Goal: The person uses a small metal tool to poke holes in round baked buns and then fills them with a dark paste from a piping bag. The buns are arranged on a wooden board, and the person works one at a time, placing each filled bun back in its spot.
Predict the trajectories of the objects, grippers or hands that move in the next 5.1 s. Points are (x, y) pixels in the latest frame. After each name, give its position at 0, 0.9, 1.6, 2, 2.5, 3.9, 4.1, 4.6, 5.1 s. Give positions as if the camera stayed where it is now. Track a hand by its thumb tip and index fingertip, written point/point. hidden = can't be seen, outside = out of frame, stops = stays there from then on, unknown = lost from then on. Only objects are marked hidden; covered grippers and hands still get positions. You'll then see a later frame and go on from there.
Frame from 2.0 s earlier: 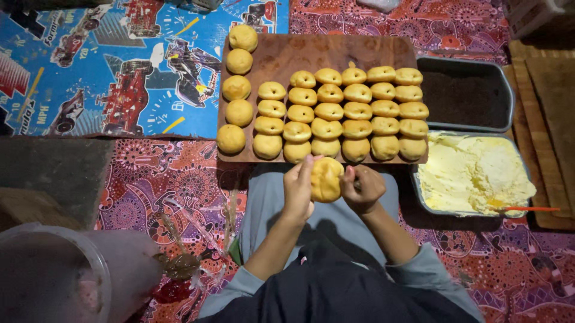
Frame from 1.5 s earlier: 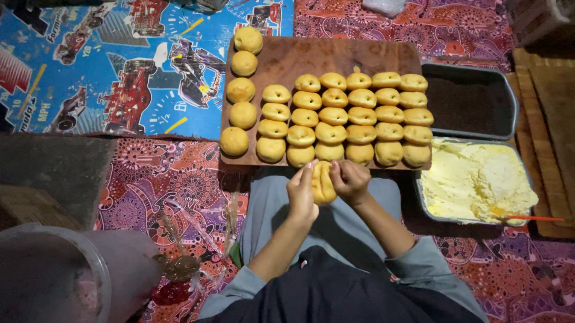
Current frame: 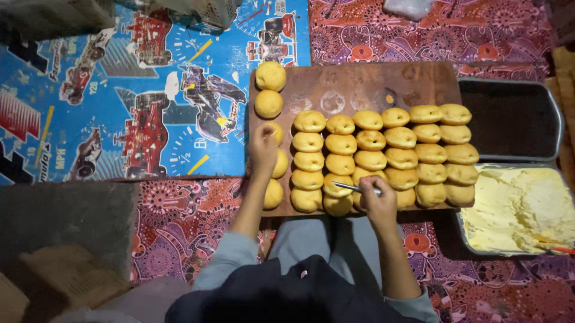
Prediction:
round golden bun: (271, 194) (297, 268) (302, 267) (274, 215) (278, 210) stops
round golden bun: (278, 163) (278, 163) (278, 163) (278, 163) (278, 164) (311, 250) (304, 244) (287, 202) (279, 188)
small metal poking tool: (354, 188) (323, 281) (343, 246) (353, 229) (366, 229) hidden (326, 235) (335, 212) (398, 211)
left hand: (270, 135)/(270, 129) (293, 255)/(293, 243) (308, 257)/(301, 240) (281, 225)/(276, 199) (283, 168)/(259, 153) (304, 235)/(307, 227) (300, 223)/(305, 217) (294, 215)/(289, 190) (270, 137)/(253, 128)
right hand: (363, 181)/(361, 185) (322, 272)/(326, 272) (314, 249)/(318, 254) (364, 217)/(363, 221) (379, 218)/(377, 225) (321, 232)/(326, 239) (311, 229)/(316, 239) (341, 199)/(342, 204) (408, 198)/(404, 209)

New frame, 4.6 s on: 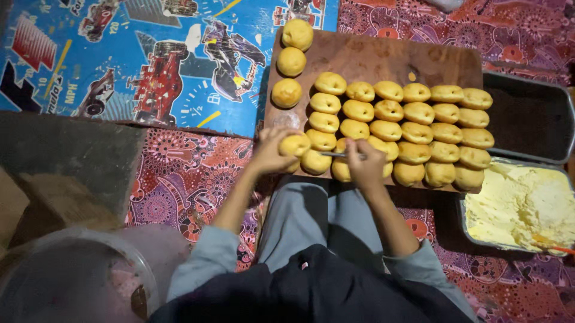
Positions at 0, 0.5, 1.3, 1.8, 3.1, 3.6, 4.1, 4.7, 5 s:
round golden bun: (294, 145) (286, 136) stops
round golden bun: (286, 92) (285, 85) (308, 185) (320, 212) (290, 115) stops
round golden bun: (290, 62) (290, 62) (290, 62) (290, 62) (290, 62) (298, 50) (313, 160) (311, 193) (322, 206)
small metal poking tool: (341, 154) (399, 166) (335, 198) (355, 206) (399, 164) (378, 164) (354, 168) (350, 212) (352, 222)
left hand: (298, 159)/(297, 133) (283, 87)/(268, 75) (302, 166)/(310, 161) (319, 188)/(324, 184) (284, 124)/(296, 106) (308, 58)/(291, 37) (303, 145)/(311, 136) (299, 176)/(305, 166) (331, 192)/(334, 183)
right hand: (349, 141)/(348, 147) (412, 154)/(406, 165) (339, 188)/(343, 192) (340, 192)/(342, 198) (413, 155)/(408, 165) (390, 152)/(384, 161) (363, 167)/(363, 169) (363, 208)/(364, 210) (342, 205)/(343, 209)

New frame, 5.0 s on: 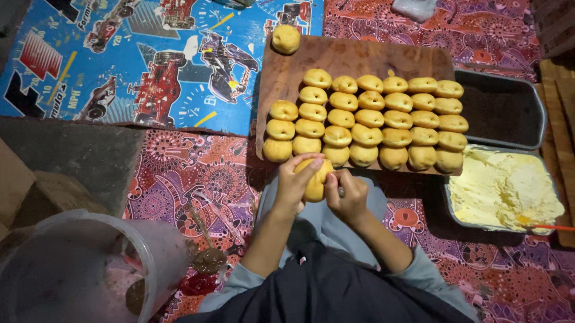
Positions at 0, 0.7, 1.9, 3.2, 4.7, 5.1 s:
round golden bun: (314, 179) (311, 178) (281, 97) stops
round golden bun: (286, 39) (286, 39) (287, 35) (323, 201) (282, 145) (284, 78)
small metal poking tool: (341, 190) (334, 168) (397, 166) (359, 193) (356, 192) (380, 205)
left hand: (320, 161)/(323, 156) (308, 159)/(312, 156) (292, 40)/(272, 27) (325, 185)/(329, 173) (288, 163)/(286, 126) (279, 78)/(291, 66)
right hand: (331, 175)/(332, 179) (318, 158)/(324, 167) (407, 135)/(400, 146) (343, 182)/(344, 188) (359, 193)/(365, 186) (380, 195)/(384, 193)

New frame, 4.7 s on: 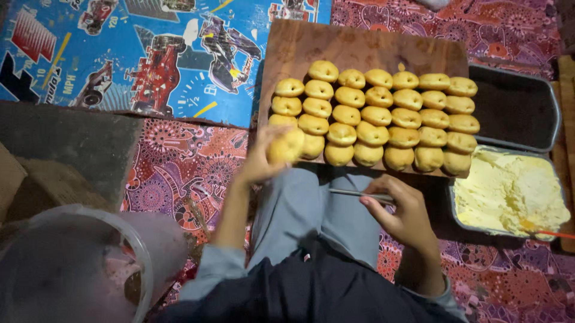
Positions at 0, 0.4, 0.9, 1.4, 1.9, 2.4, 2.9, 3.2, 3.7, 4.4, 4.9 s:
round golden bun: (286, 146) (288, 72) (278, 79) stops
small metal poking tool: (359, 194) (382, 204) (304, 177) (183, 254) (230, 258) stops
piping bag of dark brown paste: (207, 256) (207, 256) (207, 256) (207, 256) (206, 249) (290, 215) (304, 212) (304, 216) (303, 225) (306, 222) (302, 221)
left hand: (291, 164)/(290, 126) (282, 73)/(295, 60) (286, 190)/(292, 183) (190, 259)/(182, 257) (188, 265)/(177, 272) (273, 251)/(245, 237) (299, 228)/(295, 227) (294, 223)/(290, 213) (286, 220)/(286, 216) (288, 210)/(286, 205) (282, 207)/(281, 201)
right hand: (364, 200)/(371, 193) (384, 199)/(387, 197) (302, 197)/(302, 176) (271, 239)/(261, 223) (260, 229)/(261, 224) (252, 222)/(250, 213) (276, 191)/(275, 186) (283, 180)/(282, 173) (270, 193)/(274, 176) (279, 180)/(283, 173) (275, 179)/(275, 175)

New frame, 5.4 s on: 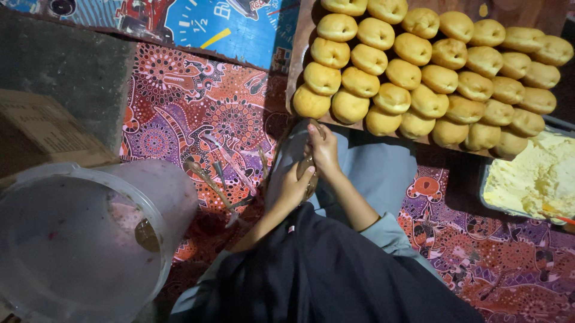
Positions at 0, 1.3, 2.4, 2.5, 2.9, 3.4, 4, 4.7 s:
piping bag of dark brown paste: (308, 164) (325, 160) (338, 142) (338, 141) (337, 141) (336, 140) (332, 143) (337, 145)
left hand: (312, 168)/(309, 164) (330, 180)/(315, 163) (333, 144)/(338, 147) (333, 145)/(338, 147) (333, 145)/(336, 147) (332, 143)/(335, 146) (325, 142)/(332, 143) (332, 145)/(333, 147)
right hand: (310, 126)/(309, 132) (319, 145)/(327, 131) (331, 110)/(335, 100) (331, 110)/(333, 102) (332, 108)/(333, 100) (337, 103)/(335, 97) (333, 99)/(334, 97) (331, 89)/(333, 96)

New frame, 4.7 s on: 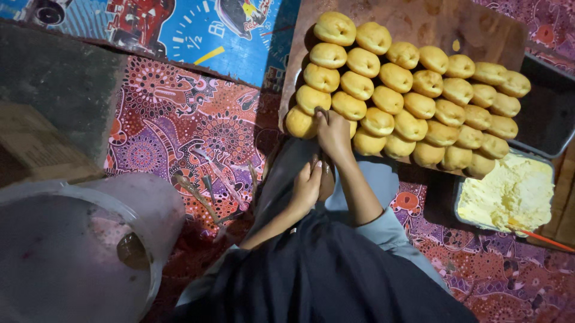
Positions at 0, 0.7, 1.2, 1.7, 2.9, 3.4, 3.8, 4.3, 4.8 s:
piping bag of dark brown paste: (324, 163) (327, 166) (335, 152) (334, 137) (331, 138) (336, 134) (338, 138) (343, 125) (342, 127)
left hand: (319, 163)/(320, 164) (325, 167)/(323, 168) (335, 174)/(330, 155) (343, 156)/(326, 131) (350, 146)/(326, 121) (344, 149)/(326, 119) (346, 152)/(331, 128) (353, 150)/(339, 136) (349, 146)/(342, 151)
right hand: (319, 111)/(321, 117) (320, 120)/(323, 125) (324, 129)/(333, 119) (321, 100)/(329, 100) (323, 92)/(330, 99) (324, 80)/(330, 91) (323, 83)/(331, 97) (338, 107)/(346, 107) (340, 106)/(342, 97)

